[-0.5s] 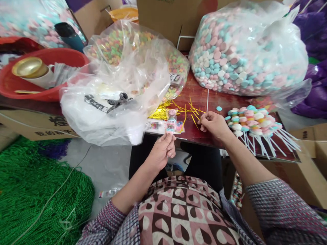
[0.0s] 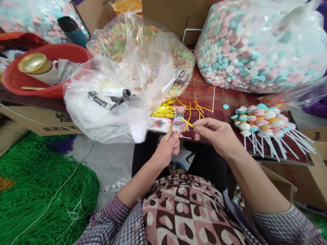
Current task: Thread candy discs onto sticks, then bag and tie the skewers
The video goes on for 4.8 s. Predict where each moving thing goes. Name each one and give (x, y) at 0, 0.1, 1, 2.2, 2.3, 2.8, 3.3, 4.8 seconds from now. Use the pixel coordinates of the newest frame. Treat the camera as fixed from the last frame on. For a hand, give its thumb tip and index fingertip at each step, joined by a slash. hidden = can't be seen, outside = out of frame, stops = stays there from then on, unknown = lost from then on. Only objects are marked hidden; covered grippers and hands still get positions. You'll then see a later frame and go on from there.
bagged candy skewer: (178, 118) (181, 119) (189, 120) (196, 120) (196, 120) (191, 159) (188, 139) (246, 197)
gold twist tie: (187, 122) (179, 131) (185, 137) (190, 137) (190, 137) hidden hidden hidden
empty printed clear candy bag: (161, 124) (161, 124) (161, 124) (161, 124) (161, 124) (161, 124) (161, 124) (172, 125)
left hand: (182, 129)/(180, 137) (185, 132)/(181, 137) (186, 130)/(184, 141) (191, 135)/(188, 144) (191, 135)/(189, 145) (193, 142)/(204, 150) (179, 127)/(189, 153) (165, 119)/(163, 121)
right hand: (194, 127)/(193, 125) (187, 133)/(186, 132) (190, 138)/(187, 141) (191, 139)/(189, 139) (191, 139)/(189, 138) (198, 137)/(195, 139) (197, 141)/(193, 144) (242, 182)/(238, 175)

